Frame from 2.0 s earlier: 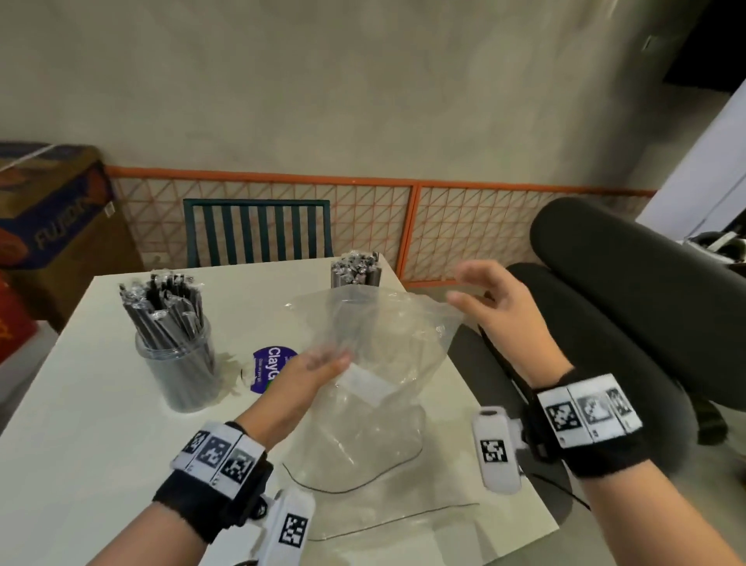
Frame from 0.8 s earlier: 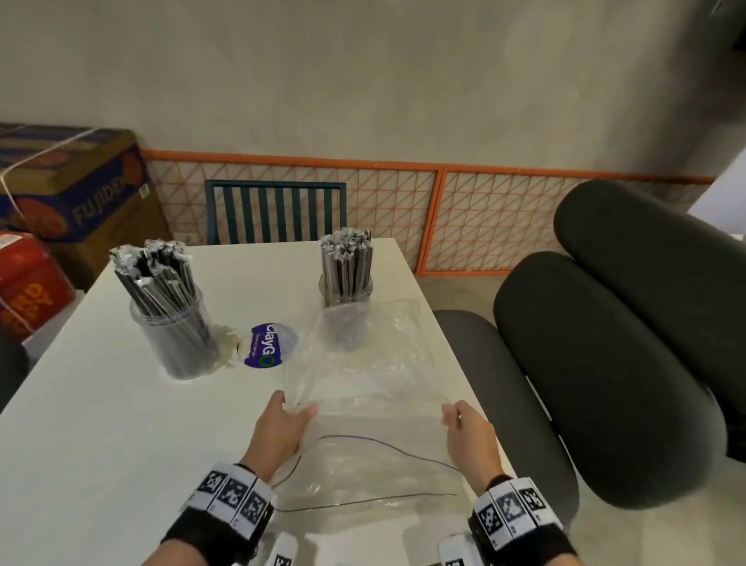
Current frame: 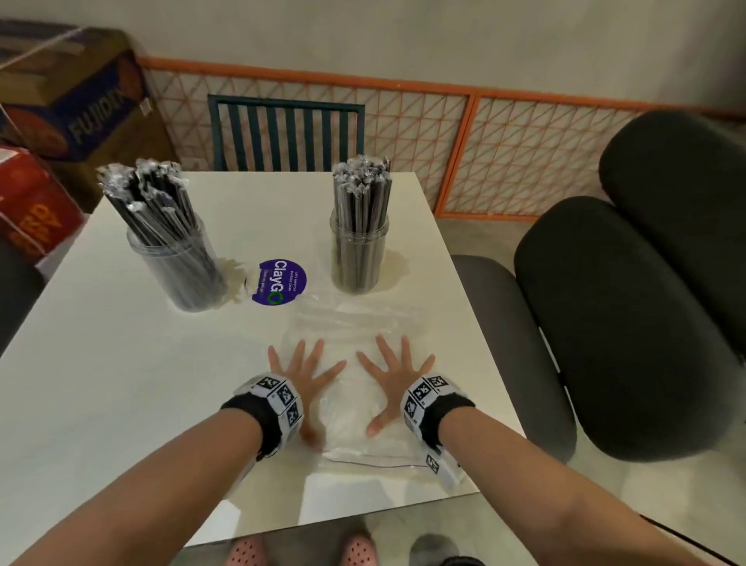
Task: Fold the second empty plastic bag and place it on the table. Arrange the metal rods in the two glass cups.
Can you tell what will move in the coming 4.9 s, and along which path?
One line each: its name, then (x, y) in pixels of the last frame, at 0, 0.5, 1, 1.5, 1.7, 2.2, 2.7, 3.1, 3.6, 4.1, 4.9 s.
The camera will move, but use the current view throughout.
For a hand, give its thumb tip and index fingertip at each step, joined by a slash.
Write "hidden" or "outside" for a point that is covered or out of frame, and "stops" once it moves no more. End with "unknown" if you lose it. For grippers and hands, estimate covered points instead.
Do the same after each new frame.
clear plastic zip bag: (356, 379) (349, 379) (336, 307) stops
tight bundle of wrapped metal rods: (361, 210) (361, 210) (356, 202) (356, 197) (356, 198) (359, 197) (358, 198) (357, 200) (360, 202) (360, 192) (361, 201)
left hand: (318, 447)/(343, 358) (341, 310)/(334, 280) (361, 210)/(341, 164) (348, 199)/(336, 150) (355, 212)/(348, 163) (351, 206)/(340, 158) (351, 194)/(340, 155) (360, 205)/(358, 172) (346, 205)/(339, 171) (372, 191)/(365, 163) (351, 211)/(359, 170)
right hand: (371, 436)/(360, 352) (362, 307)/(372, 298) (333, 214)/(387, 170) (362, 213)/(402, 170) (337, 219)/(390, 178) (353, 230)/(377, 177) (354, 207)/(387, 165) (343, 216)/(396, 181) (356, 224)/(406, 185) (351, 200)/(392, 166) (353, 223)/(378, 171)

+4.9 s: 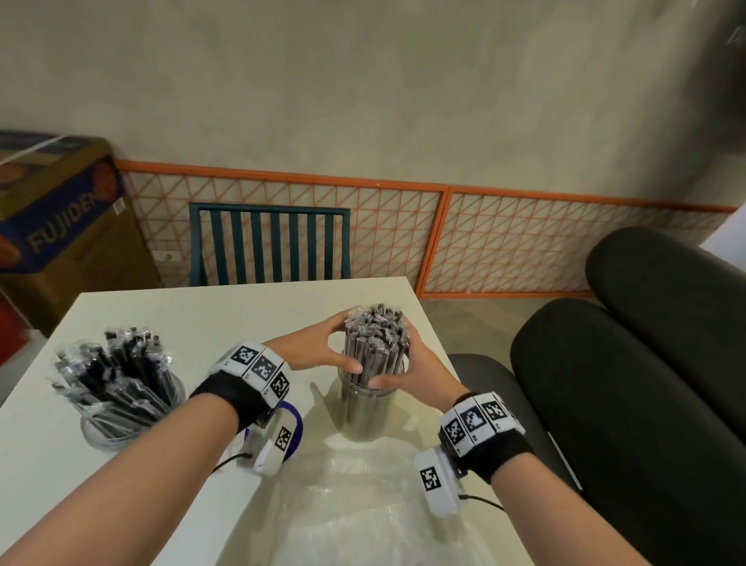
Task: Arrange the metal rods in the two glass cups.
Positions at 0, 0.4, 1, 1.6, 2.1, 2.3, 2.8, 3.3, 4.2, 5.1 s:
loose bundle of wrapped metal rods: (120, 385) (120, 385) (120, 385) (129, 394) (135, 372) (123, 373) (133, 385) (126, 396) (134, 375) (143, 388)
left hand: (365, 370)/(368, 313) (369, 371)/(363, 313) (264, 470)/(265, 439) (106, 439)/(80, 352) (119, 374)/(140, 336) (99, 396)/(123, 342) (127, 393)/(137, 354) (117, 435)/(137, 377) (131, 395)/(147, 337) (118, 407)/(140, 383)
right hand: (368, 382)/(389, 314) (369, 384)/(392, 319) (353, 459)/(363, 435) (86, 459)/(191, 348) (117, 379)/(132, 356) (126, 389)/(124, 361) (106, 395)/(137, 353) (100, 435)/(147, 352) (114, 389)/(140, 340) (121, 407)/(151, 354)

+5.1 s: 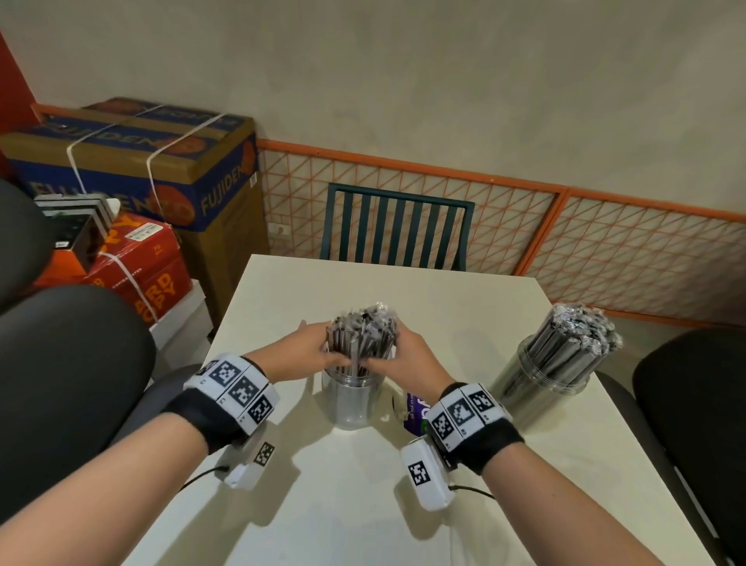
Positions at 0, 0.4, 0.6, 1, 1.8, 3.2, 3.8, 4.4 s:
loose bundle of wrapped metal rods: (360, 345) (362, 349) (362, 346) (364, 348) (366, 345) (357, 361) stops
left hand: (354, 358)/(361, 340) (354, 390)/(355, 324) (379, 363)/(366, 316) (363, 385)/(373, 332) (377, 367)/(377, 322) (377, 391)/(378, 346) (366, 365)/(365, 325) (365, 380)/(359, 328)
right hand: (357, 358)/(370, 317) (372, 374)/(365, 320) (355, 370)/(362, 317) (374, 384)/(368, 318) (361, 352)/(371, 305) (360, 386)/(364, 324) (357, 373)/(364, 326) (359, 384)/(366, 324)

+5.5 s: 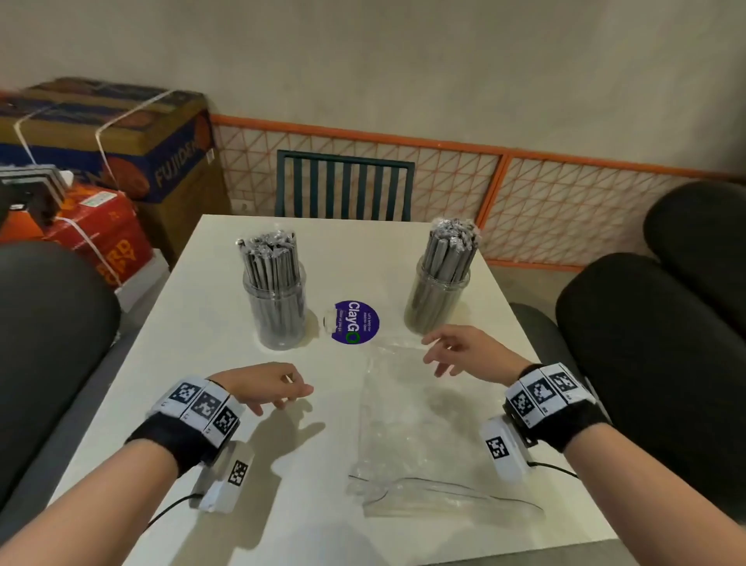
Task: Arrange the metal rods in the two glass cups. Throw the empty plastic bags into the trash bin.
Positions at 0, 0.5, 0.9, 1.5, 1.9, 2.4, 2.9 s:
clear plastic zip bag: (425, 422) (426, 418) (430, 398) (437, 461) (410, 393) (447, 373) (456, 400)
clear plastic zip bag: (437, 496) (445, 449) (461, 432) (487, 489) (445, 423) (495, 406) (506, 424)
left hand: (313, 385)/(303, 393) (394, 421)/(356, 398) (382, 417)/(388, 408) (456, 453)/(443, 448) (432, 406)/(432, 399) (468, 398)/(484, 391) (484, 407)/(474, 387)
right hand: (433, 352)/(423, 346) (495, 420)/(514, 420) (513, 412)/(496, 384) (515, 404)/(526, 395) (542, 353)/(553, 327) (509, 393)/(490, 350) (517, 382)/(509, 381)

